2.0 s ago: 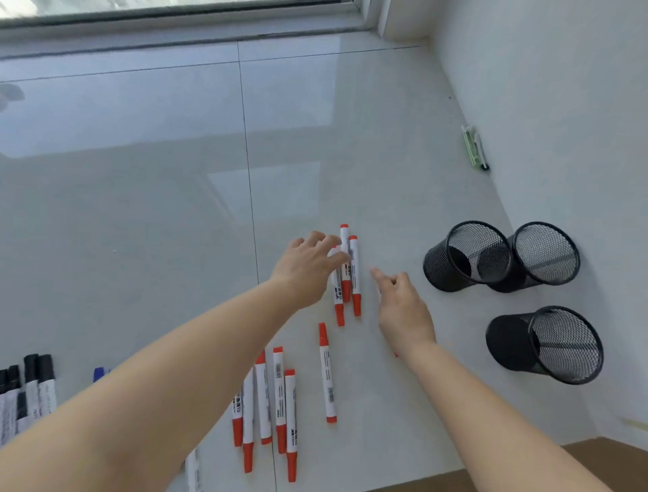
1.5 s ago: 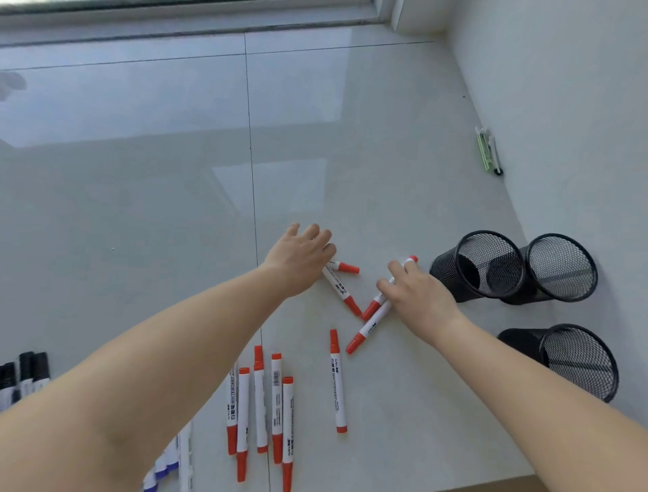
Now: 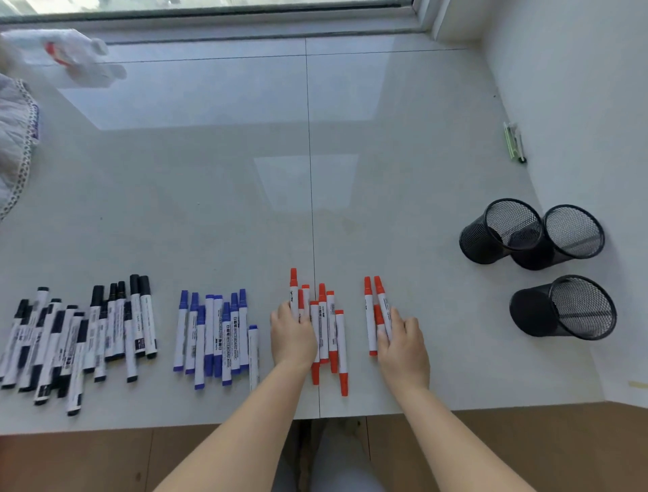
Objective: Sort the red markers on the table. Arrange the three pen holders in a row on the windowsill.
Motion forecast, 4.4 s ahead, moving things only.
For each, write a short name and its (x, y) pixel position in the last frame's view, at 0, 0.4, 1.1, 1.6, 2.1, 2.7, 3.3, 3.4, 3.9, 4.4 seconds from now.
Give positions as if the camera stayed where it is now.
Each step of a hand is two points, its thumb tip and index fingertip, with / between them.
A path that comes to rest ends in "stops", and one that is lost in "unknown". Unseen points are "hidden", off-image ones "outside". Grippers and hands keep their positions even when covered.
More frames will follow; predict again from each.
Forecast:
black mesh pen holder: (501, 231) (501, 231) (501, 231) (501, 231) (501, 231) (501, 231) (506, 230) (505, 230) (397, 197) (202, 216)
black mesh pen holder: (563, 307) (563, 307) (563, 307) (563, 307) (563, 307) (563, 307) (558, 302) (559, 301) (467, 247) (276, 216)
bunch of red markers: (297, 304) (303, 303) (303, 318) stops
bunch of red markers: (381, 312) (363, 309) (371, 330) stops
left hand: (302, 308)/(292, 299) (320, 315)/(293, 292) (323, 325)/(290, 297) (326, 325)/(292, 295) (324, 315)/(294, 289) (465, 265)/(461, 221) (518, 250)/(541, 198) (514, 250)/(537, 198) (417, 213)/(400, 151) (214, 223)/(185, 176)
right hand: (381, 324)/(395, 304) (353, 324)/(367, 291) (346, 328)/(361, 294) (344, 328)/(359, 293) (351, 319)/(366, 289) (518, 303)/(570, 279) (536, 307)/(605, 286) (536, 306)/(600, 280) (449, 252)/(508, 217) (253, 226)/(287, 178)

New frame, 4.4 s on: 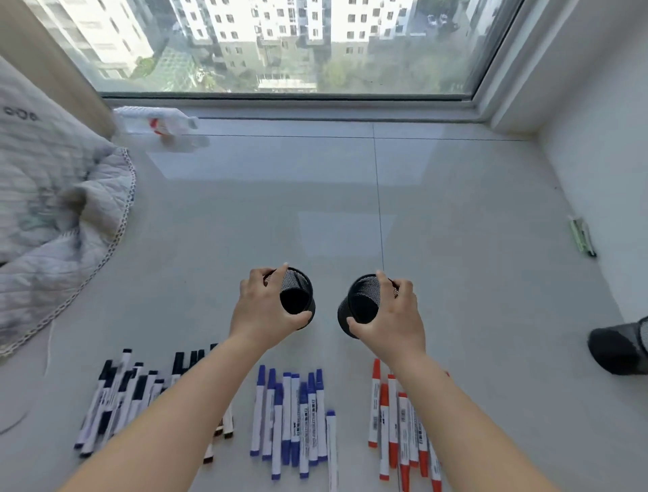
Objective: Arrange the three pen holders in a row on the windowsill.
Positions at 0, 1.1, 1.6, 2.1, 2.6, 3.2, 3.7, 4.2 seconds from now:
black mesh pen holder: (292, 295) (296, 318) (286, 324) stops
black mesh pen holder: (366, 303) (374, 319) stops
black mesh pen holder: (622, 347) (622, 347) (622, 347) (640, 344) (538, 329) (459, 337) (480, 390) (480, 390)
left hand: (309, 308)/(284, 259) (317, 335)/(293, 283) (488, 354)/(485, 321) (458, 347)/(448, 309) (448, 354)/(433, 324) (388, 378)/(376, 353) (399, 393)/(380, 361) (390, 409)/(363, 382)
right hand: (347, 314)/(381, 269) (351, 330)/(388, 289) (601, 357)/(634, 329) (624, 345)/outside (516, 331)/(541, 294) (437, 327)/(475, 297) (464, 363)/(508, 342) (435, 414)/(451, 393)

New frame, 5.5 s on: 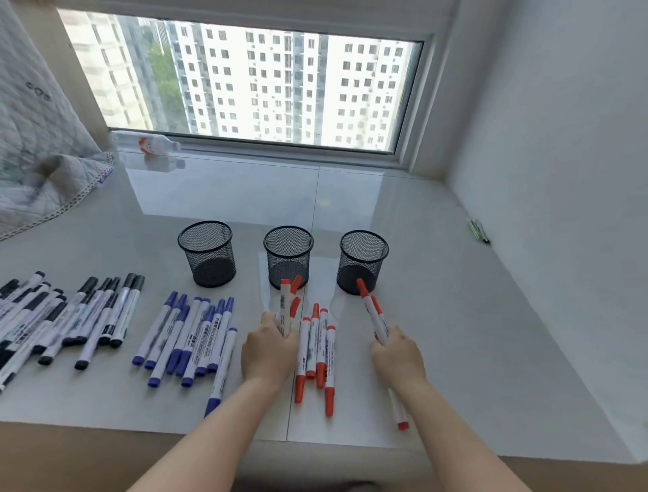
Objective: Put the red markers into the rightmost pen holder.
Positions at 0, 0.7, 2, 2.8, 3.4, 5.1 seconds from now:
bunch of red markers: (288, 309) (320, 200) (347, 230) (356, 262) stops
bunch of red markers: (382, 335) (415, 161) (377, 263) (378, 271) stops
pair of red markers: (308, 351) (308, 351) (308, 351) (308, 351) (308, 351) (289, 322)
pair of red markers: (326, 360) (326, 360) (326, 360) (326, 360) (326, 360) (381, 250)
left hand: (288, 323)/(281, 331) (332, 219)/(328, 221) (362, 235)/(365, 242) (363, 237)/(357, 233) (316, 321)/(296, 307) (293, 322)/(289, 326)
right hand: (376, 340)/(378, 343) (396, 165)/(399, 175) (391, 239)/(382, 250) (392, 251)/(393, 242) (340, 324)/(341, 322) (374, 233)/(371, 242)

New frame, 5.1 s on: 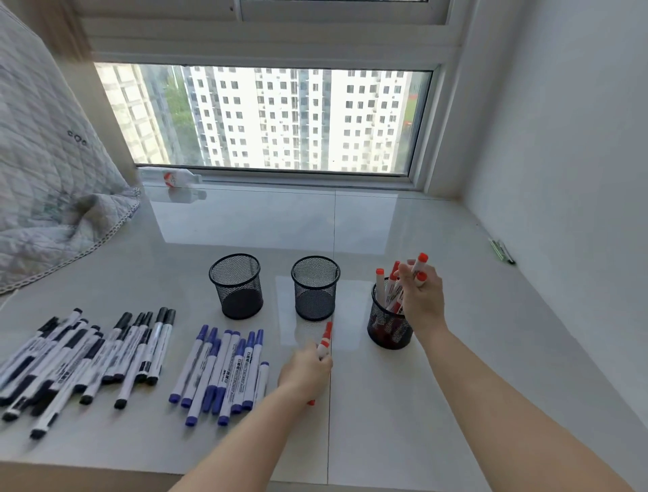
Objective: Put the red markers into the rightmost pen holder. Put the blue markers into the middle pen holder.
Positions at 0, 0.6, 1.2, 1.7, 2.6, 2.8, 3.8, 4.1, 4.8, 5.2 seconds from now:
pair of red markers: (321, 355) (345, 282) (384, 251) (393, 284) (396, 288) (400, 293) (392, 304) stops
pair of red markers: (411, 279) (417, 295) (419, 301) (420, 300) (431, 300) (430, 299) (425, 310) stops
bunch of blue markers: (196, 370) (196, 370) (196, 370) (196, 370) (196, 370) (196, 370) (196, 370) (199, 350) (200, 348) (207, 347)
bunch of blue markers: (257, 377) (257, 377) (257, 377) (257, 377) (257, 377) (257, 377) (257, 377) (261, 401) (267, 367) (271, 354)
left hand: (324, 354)/(320, 358) (359, 259)/(348, 274) (394, 236)/(396, 259) (405, 278)/(411, 279) (402, 276)/(408, 286) (391, 275)/(406, 292) (226, 346)/(232, 341) (210, 352)/(213, 339) (210, 351)/(192, 344) (207, 360)/(196, 357)
right hand: (403, 262)/(399, 271) (408, 286)/(412, 276) (410, 289)/(412, 293) (410, 290)/(413, 294) (426, 292)/(423, 289) (423, 292)/(422, 285) (279, 369)/(281, 357) (267, 375)/(279, 371) (264, 361)/(285, 352) (270, 366)/(281, 368)

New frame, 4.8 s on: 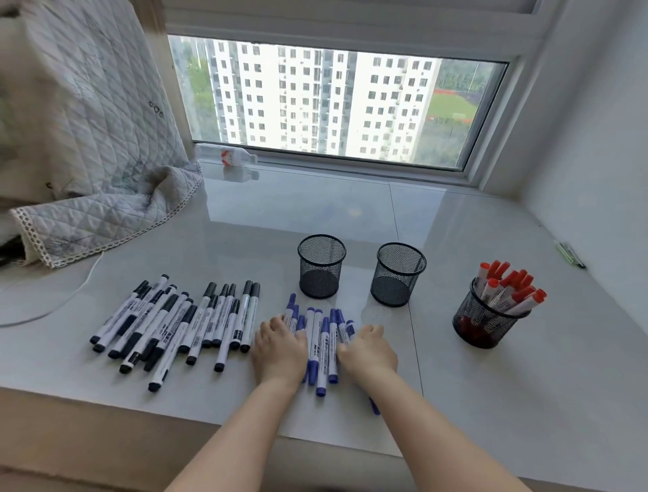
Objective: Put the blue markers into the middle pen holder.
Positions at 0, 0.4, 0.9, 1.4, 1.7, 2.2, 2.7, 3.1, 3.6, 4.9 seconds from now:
bunch of blue markers: (288, 323) (294, 323) (287, 304) (320, 267) (341, 264) (364, 230) (378, 254) (389, 273) (392, 274) (401, 281)
bunch of blue markers: (352, 347) (360, 335) (418, 260) (426, 229) (429, 252) (434, 283) (429, 288) (428, 290) (422, 292) (426, 285)
pair of blue markers: (312, 345) (312, 345) (312, 345) (312, 345) (312, 345) (312, 345) (312, 345) (312, 345) (312, 345) (304, 326)
pair of blue markers: (328, 352) (328, 352) (328, 352) (328, 352) (328, 352) (328, 352) (328, 352) (328, 352) (328, 352) (345, 331)
left hand: (297, 327)/(277, 318) (295, 334)/(281, 331) (291, 311)/(283, 316) (329, 275)/(318, 276) (349, 272)/(341, 272) (384, 218)/(381, 236) (396, 250)/(393, 258) (400, 280)/(400, 275) (401, 271)/(396, 248) (304, 336)/(288, 328)
right hand: (349, 341)/(365, 335) (357, 346)/(366, 349) (398, 243)/(405, 257) (412, 216)/(405, 226) (411, 248)/(400, 260) (420, 279)/(429, 265) (423, 270)/(425, 277) (433, 266)/(424, 276) (432, 276)/(427, 265) (346, 341)/(355, 337)

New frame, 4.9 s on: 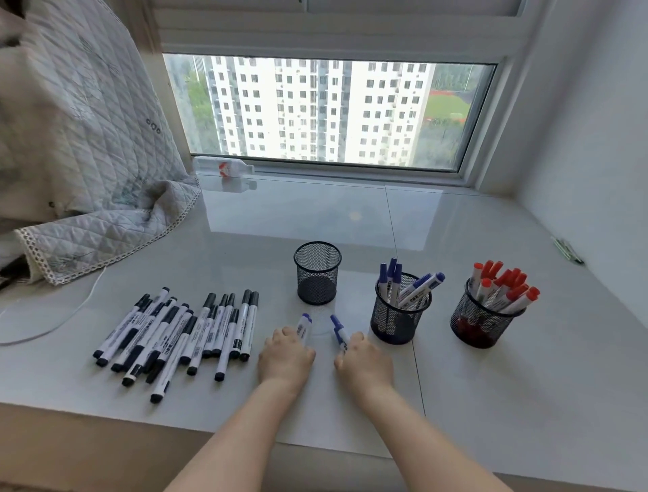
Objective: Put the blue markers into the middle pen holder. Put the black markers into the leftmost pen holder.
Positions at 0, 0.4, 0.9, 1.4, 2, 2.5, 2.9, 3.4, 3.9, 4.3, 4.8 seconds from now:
pair of blue markers: (302, 333) (316, 331) (362, 279) (380, 242) (386, 282) (394, 292) (387, 293) (389, 300) stops
pair of blue markers: (342, 336) (390, 323) (476, 251) (436, 276) (427, 281) (432, 292) (431, 297) (425, 303) stops
bunch of black markers: (238, 331) (238, 331) (238, 331) (238, 331) (238, 331) (238, 331) (238, 331) (238, 331) (238, 331) (240, 325) (260, 314)
bunch of black markers: (208, 329) (208, 329) (208, 329) (208, 329) (208, 329) (208, 329) (208, 329) (208, 329) (208, 329) (212, 317) (223, 314)
left hand: (303, 343)/(287, 335) (315, 338)/(309, 338) (369, 286)/(375, 283) (387, 238)/(391, 260) (400, 278)/(406, 284) (389, 271)/(399, 285) (392, 273)/(392, 279) (289, 311)/(292, 310) (206, 324)/(199, 316) (222, 324)/(200, 306) (235, 322)/(211, 311)
right hand: (344, 346)/(353, 341) (374, 324)/(383, 336) (457, 240)/(442, 241) (417, 279)/(418, 269) (422, 281)/(420, 278) (423, 286)/(422, 280) (422, 285)/(427, 283) (320, 313)/(320, 297) (246, 330)/(247, 314) (226, 330)/(242, 309) (251, 318)/(267, 295)

